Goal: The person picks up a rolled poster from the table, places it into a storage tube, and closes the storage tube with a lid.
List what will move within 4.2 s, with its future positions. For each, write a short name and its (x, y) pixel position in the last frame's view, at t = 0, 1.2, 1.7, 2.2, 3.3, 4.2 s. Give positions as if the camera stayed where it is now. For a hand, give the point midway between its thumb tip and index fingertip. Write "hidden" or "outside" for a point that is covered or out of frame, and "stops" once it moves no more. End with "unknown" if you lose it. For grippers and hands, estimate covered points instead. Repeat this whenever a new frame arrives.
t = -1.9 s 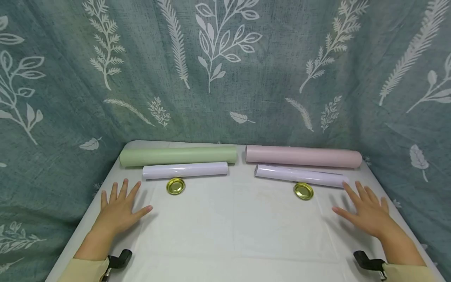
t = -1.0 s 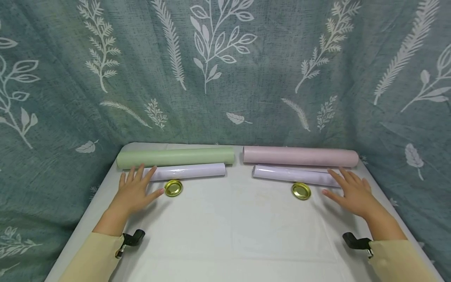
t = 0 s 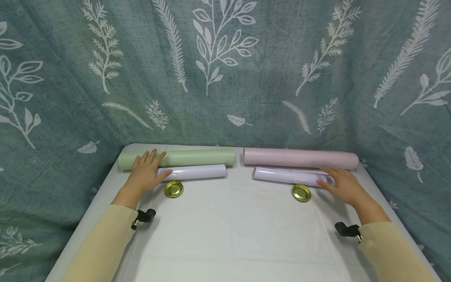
green storage tube: (177, 159) (177, 159) (177, 159) (178, 158) (168, 159) (167, 171)
rolled white poster: (300, 177) (300, 177) (300, 178) (300, 178) (302, 174) (300, 163)

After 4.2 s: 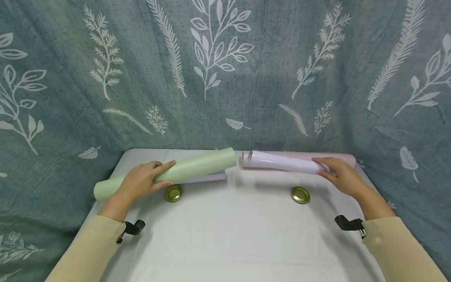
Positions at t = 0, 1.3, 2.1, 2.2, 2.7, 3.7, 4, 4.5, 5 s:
green storage tube: (166, 174) (179, 186) (186, 186) (186, 187) stops
rolled white poster: (297, 164) (273, 175) (259, 178) (259, 179) (260, 179) (261, 179) (262, 177) (267, 175) (268, 176)
left hand: (180, 172) (190, 185) (198, 183) (199, 184) stops
right hand: (316, 165) (293, 171) (278, 173) (276, 173) (272, 174) (268, 175) (274, 171) (294, 163) (293, 168)

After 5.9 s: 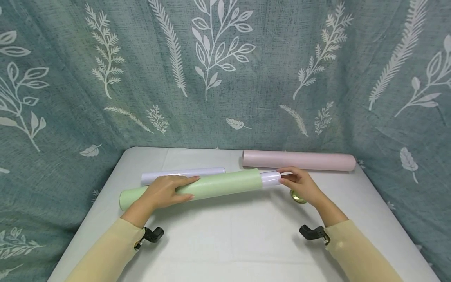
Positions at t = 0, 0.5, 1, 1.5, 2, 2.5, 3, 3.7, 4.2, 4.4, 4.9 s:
gold metal lid: (299, 197) (299, 197) (299, 197) (299, 197) (299, 197) (299, 197) (299, 197) (299, 196) (300, 196) (300, 195) (297, 183)
right hand: (281, 175) (273, 177) (268, 179) (268, 178) (290, 173) (301, 179) (302, 184) (300, 191) (299, 192) (299, 190) (297, 181)

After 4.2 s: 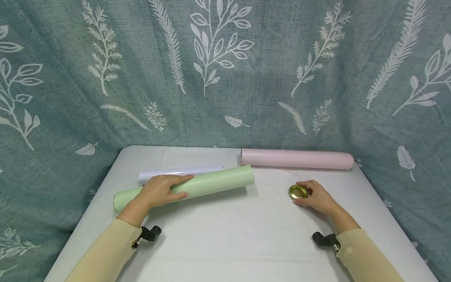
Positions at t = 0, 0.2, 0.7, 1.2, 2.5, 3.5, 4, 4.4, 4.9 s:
gold metal lid: (299, 193) (299, 191) (296, 180) (288, 174) (263, 174) (263, 176) (262, 176) hidden hidden
right hand: (297, 190) (298, 188) (296, 178) (288, 173) (267, 172) stops

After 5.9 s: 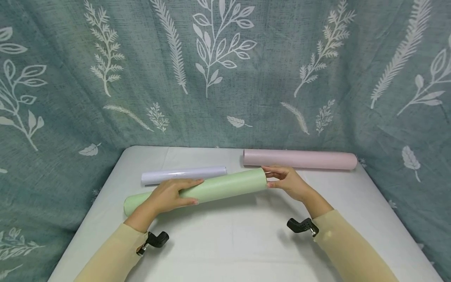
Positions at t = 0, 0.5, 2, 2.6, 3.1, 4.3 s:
green storage tube: (196, 191) (196, 190) (180, 159) (177, 157) (181, 159) (180, 159)
left hand: (207, 190) (208, 189) (197, 157) (195, 154) stops
right hand: (267, 175) (267, 174) (291, 156) (292, 153) (293, 152) (289, 155)

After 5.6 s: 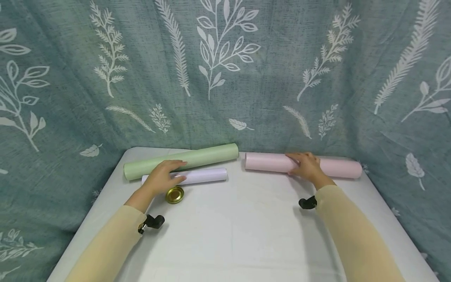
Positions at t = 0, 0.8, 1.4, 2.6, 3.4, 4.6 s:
pink storage tube: (303, 165) (309, 172) (313, 178) (311, 183) (305, 187) (295, 186)
rolled white poster: (185, 178) (185, 178) (185, 177) (182, 177) (187, 176) (196, 179)
left hand: (193, 169) (186, 174) (185, 176) (180, 177) (183, 176) (196, 178)
right hand: (290, 162) (292, 168) (294, 172) (292, 177) (288, 181) (281, 182)

